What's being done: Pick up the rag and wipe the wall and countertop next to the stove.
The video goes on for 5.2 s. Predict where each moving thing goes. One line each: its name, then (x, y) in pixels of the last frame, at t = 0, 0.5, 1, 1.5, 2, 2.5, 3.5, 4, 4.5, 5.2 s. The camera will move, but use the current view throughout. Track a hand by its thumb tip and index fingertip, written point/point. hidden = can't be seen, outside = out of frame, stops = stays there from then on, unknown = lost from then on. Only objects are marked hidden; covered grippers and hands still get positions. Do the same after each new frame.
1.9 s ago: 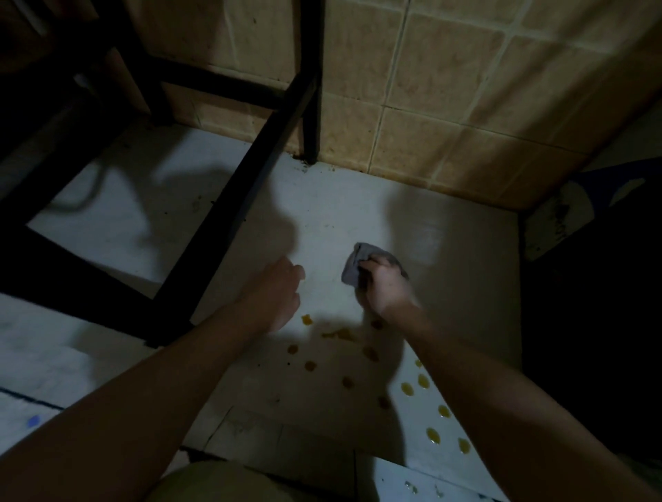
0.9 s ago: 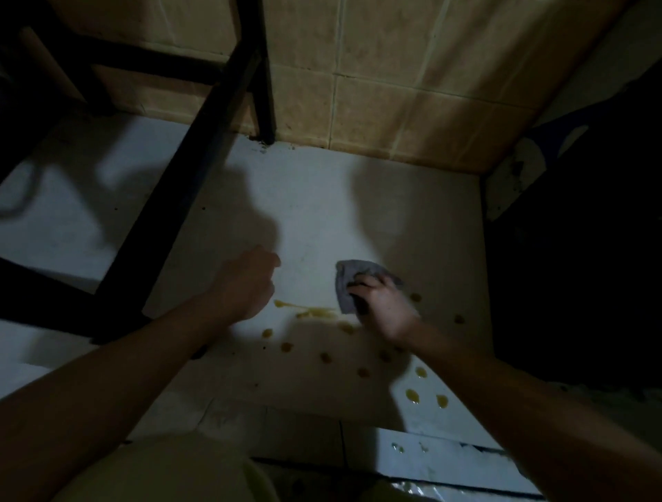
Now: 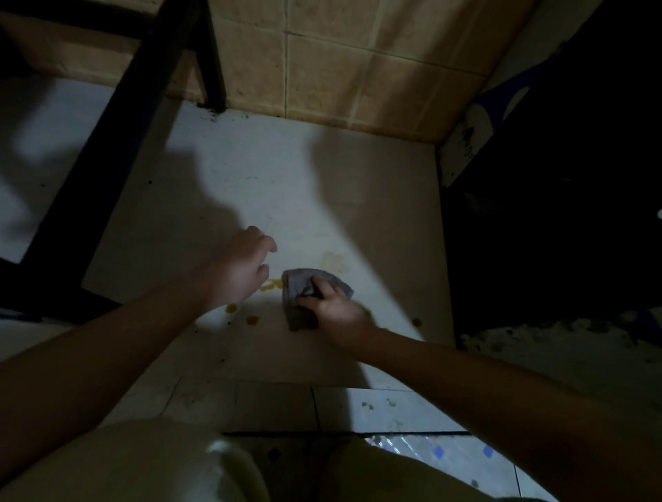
gray cloth rag: (309, 293) (334, 278) (246, 266) (253, 311) (342, 326) (402, 327) (412, 322) (398, 351) (346, 296) (343, 338)
left hand: (265, 260)/(272, 245) (240, 288)/(251, 268) (188, 322)/(202, 300) (193, 335)/(208, 307) (251, 309)/(264, 294) (275, 307)/(290, 292) (266, 299)/(278, 283) (267, 298)/(280, 281) (241, 303)/(253, 283) (246, 305)/(257, 283)
right hand: (313, 309)/(298, 292) (338, 300)/(322, 274) (255, 280)/(233, 264) (269, 330)/(239, 322) (359, 352)/(345, 353) (398, 347)/(392, 318) (423, 347)/(407, 323) (416, 373)/(387, 343) (359, 312)/(336, 292) (370, 382)/(341, 352)

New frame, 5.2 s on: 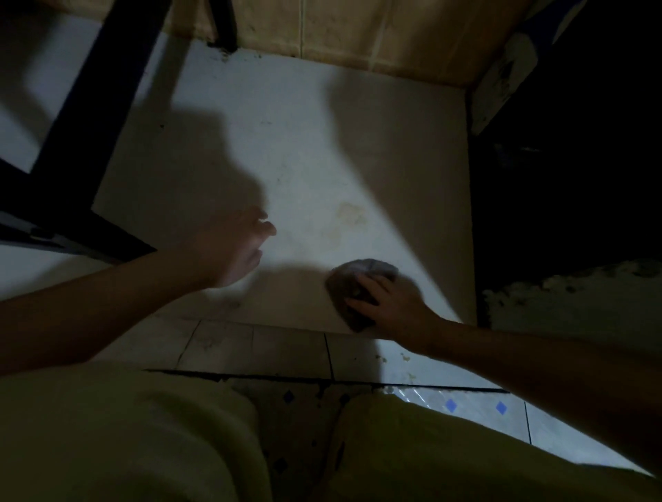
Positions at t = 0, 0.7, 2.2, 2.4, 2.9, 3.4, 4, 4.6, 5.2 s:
gray cloth rag: (359, 290) (308, 238) (382, 152) (382, 154) (360, 219) (321, 247) (238, 289) outside hidden
left hand: (260, 249)/(272, 228) (218, 256)/(228, 230) (275, 205)/(286, 186) (272, 208)/(288, 192) (272, 212)/(281, 192) (238, 271)/(254, 248) (100, 368)/(99, 323) outside unknown
right hand: (385, 333)/(356, 303) (315, 240)/(295, 229) (384, 165)/(380, 144) (382, 167)/(379, 148) (368, 242)/(350, 215) (329, 266)/(312, 246) (251, 293)/(223, 283) outside unknown

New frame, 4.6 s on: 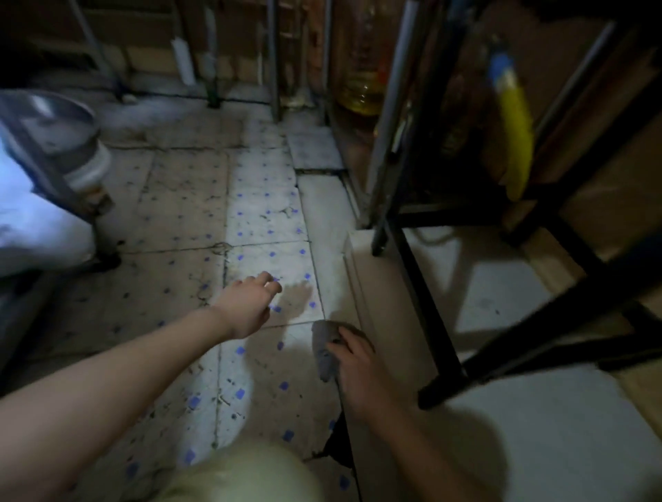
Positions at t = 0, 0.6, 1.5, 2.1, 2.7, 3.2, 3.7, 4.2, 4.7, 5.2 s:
gray cloth rag: (332, 346) (282, 167) hidden outside outside outside outside outside outside outside
left hand: (269, 303)/(279, 282) (150, 84)/(168, 89) unknown
right hand: (335, 364)/(325, 337) (303, 183)/(283, 159) unknown

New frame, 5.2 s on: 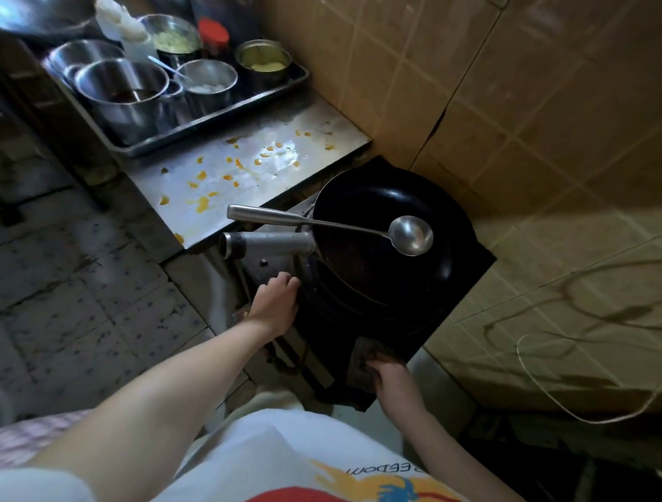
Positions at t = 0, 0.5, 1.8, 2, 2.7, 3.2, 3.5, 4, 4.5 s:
gray cloth rag: (369, 362) (350, 353) (254, 269) (253, 243) (258, 260) (258, 241) (229, 237) (186, 222) (176, 207)
left hand: (295, 299)/(296, 284) (259, 319)/(258, 302) (169, 270)/(177, 253) (148, 241)/(158, 226) (160, 217)/(174, 207) (152, 193)/(168, 187) (155, 184)/(173, 180) (138, 180)/(156, 175) (122, 176)/(140, 172)
right hand: (373, 369)/(363, 359) (354, 361)/(344, 345) (265, 272)/(268, 277) (256, 247)/(261, 244) (253, 269)/(259, 259) (255, 253)/(260, 238) (225, 248)/(232, 234) (172, 232)/(182, 219) (147, 219)/(153, 197)

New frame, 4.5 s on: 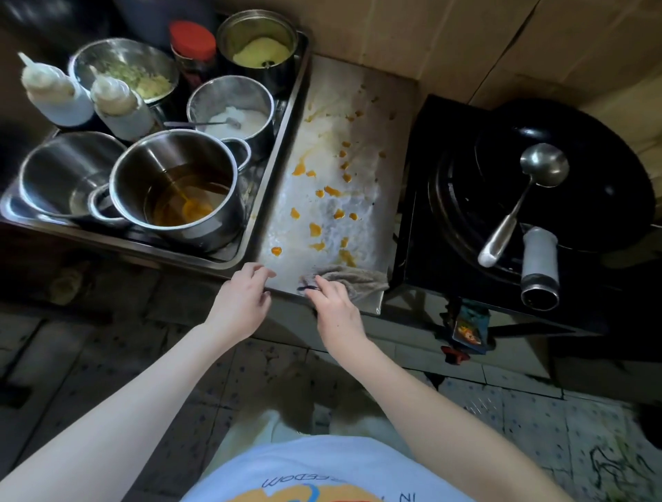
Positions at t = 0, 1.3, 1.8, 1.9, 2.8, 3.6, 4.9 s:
gray cloth rag: (344, 283) (318, 269) (350, 251) (348, 249) (347, 221) (357, 190) (345, 186)
left hand: (267, 290)/(272, 272) (270, 288)/(273, 270) (261, 293)/(264, 276) (257, 295)/(258, 277) (252, 301)/(254, 285) (282, 256)/(285, 240) (302, 216)/(301, 203)
right hand: (329, 315)/(308, 288) (320, 284)/(310, 260) (355, 255)/(350, 243) (354, 250)/(348, 240) (361, 227)/(349, 216) (362, 196)/(359, 184) (353, 194)/(342, 185)

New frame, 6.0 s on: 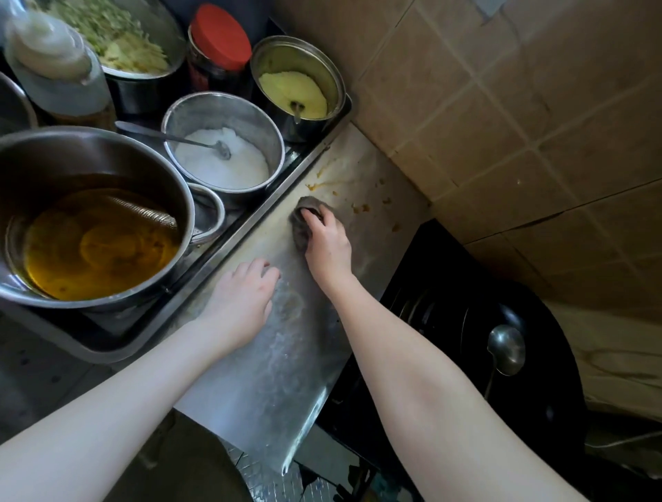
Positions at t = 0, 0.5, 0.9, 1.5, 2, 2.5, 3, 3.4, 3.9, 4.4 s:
gray cloth rag: (307, 220) (394, 216) (369, 192) (386, 173) (336, 189) (339, 158) (312, 210) (352, 178) (307, 222) (356, 214)
left hand: (264, 297)/(270, 279) (280, 278)/(287, 258) (297, 255)/(301, 235) (306, 237)/(311, 216) (302, 234)/(306, 211) (277, 279)/(284, 256) (267, 294)/(270, 272) (269, 275)/(273, 251) (267, 269)/(273, 248) (278, 272)/(285, 252)
right hand: (317, 236)/(305, 209) (396, 226)/(407, 211) (377, 198)/(375, 182) (391, 177)/(392, 167) (345, 204)/(339, 185) (347, 163)/(343, 146) (324, 227)/(313, 209) (359, 186)/(358, 173) (316, 240)/(306, 223) (363, 223)/(362, 207)

